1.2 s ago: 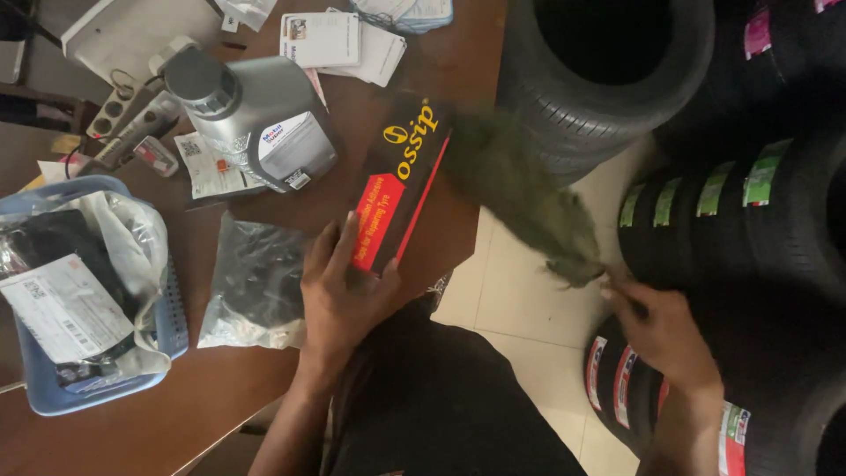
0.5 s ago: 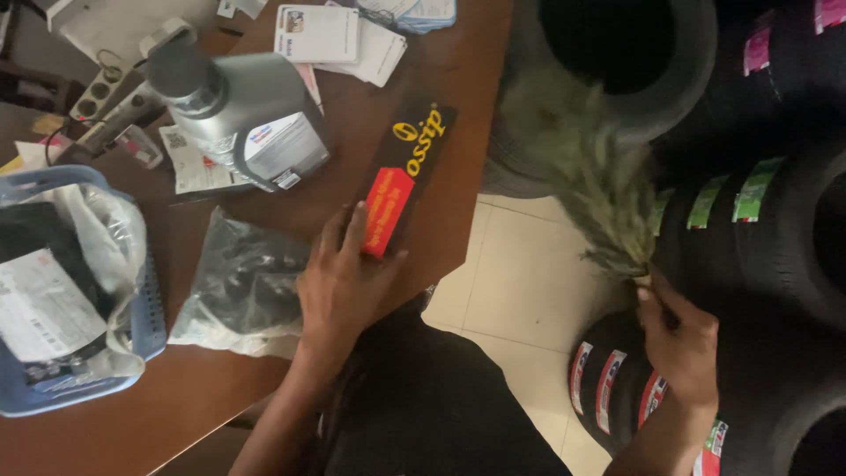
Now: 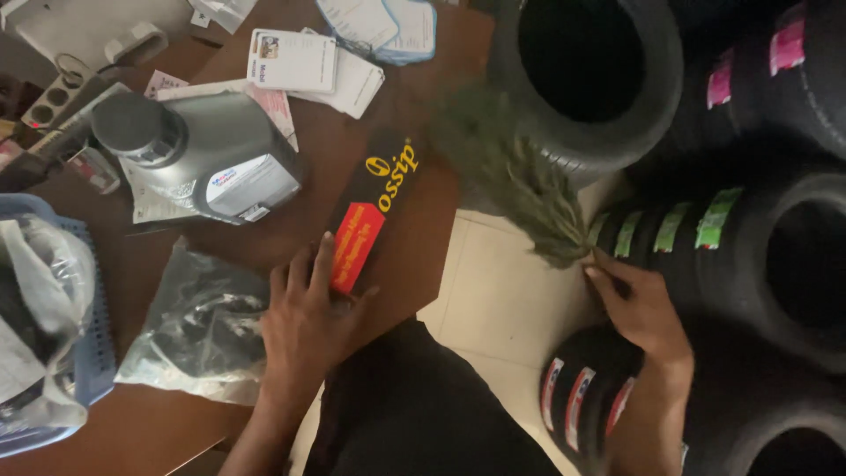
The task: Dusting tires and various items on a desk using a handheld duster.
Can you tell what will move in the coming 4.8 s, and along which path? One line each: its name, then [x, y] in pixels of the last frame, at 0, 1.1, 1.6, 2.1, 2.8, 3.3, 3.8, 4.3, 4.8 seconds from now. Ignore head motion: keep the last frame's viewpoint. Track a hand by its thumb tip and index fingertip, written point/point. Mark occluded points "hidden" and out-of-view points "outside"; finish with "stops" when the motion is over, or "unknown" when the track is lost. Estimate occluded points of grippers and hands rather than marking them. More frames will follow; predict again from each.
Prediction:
green feather duster: [522, 185] [525, 93] [510, 104] [548, 35] [623, 46] outside outside [300, 6] outside
stack of white cards: [315, 70] [315, 70] [315, 70] [315, 70] [298, 57] [306, 60] [311, 67] [324, 66] [308, 68]
left hand: [372, 293]/[326, 233] [424, 219]/[351, 192] [442, 222]/[371, 208] [426, 45]/outside [393, 39]/outside [381, 61]/[311, 38] [389, 63]/[315, 40] [389, 62]/[314, 50] [387, 65]/[314, 47]
right hand: [595, 269]/[600, 250] [620, 151]/[614, 138] [633, 121]/[615, 106] [661, 82]/[653, 72] [711, 122]/[698, 115] [637, 4]/outside outside outside outside

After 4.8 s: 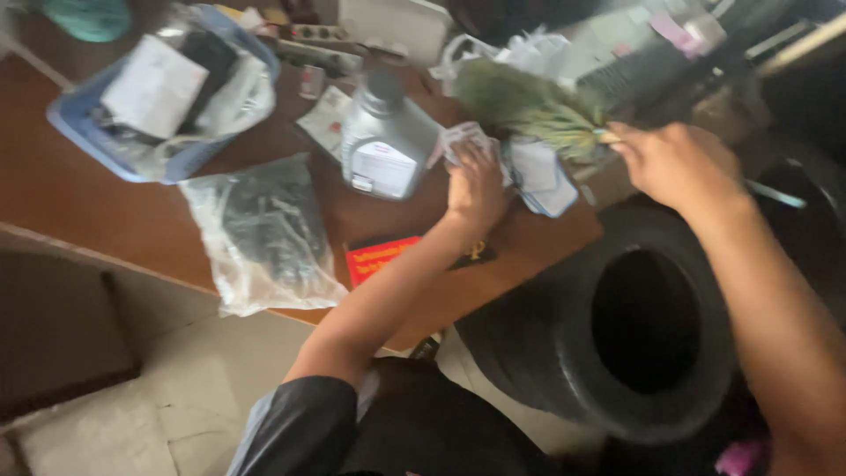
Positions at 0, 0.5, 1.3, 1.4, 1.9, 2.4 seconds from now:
green feather duster: [535, 108] [545, 101] [602, 135] [607, 138] [518, 327] [560, 331]
stack of white cards: [471, 148] [473, 153] [477, 148] [473, 150] [481, 162] [481, 162]
left hand: [514, 191]/[485, 143] [511, 190]/[485, 143] [522, 185]/[494, 137] [521, 190]/[500, 139] [462, 265]/[469, 227] [477, 286]/[492, 255]

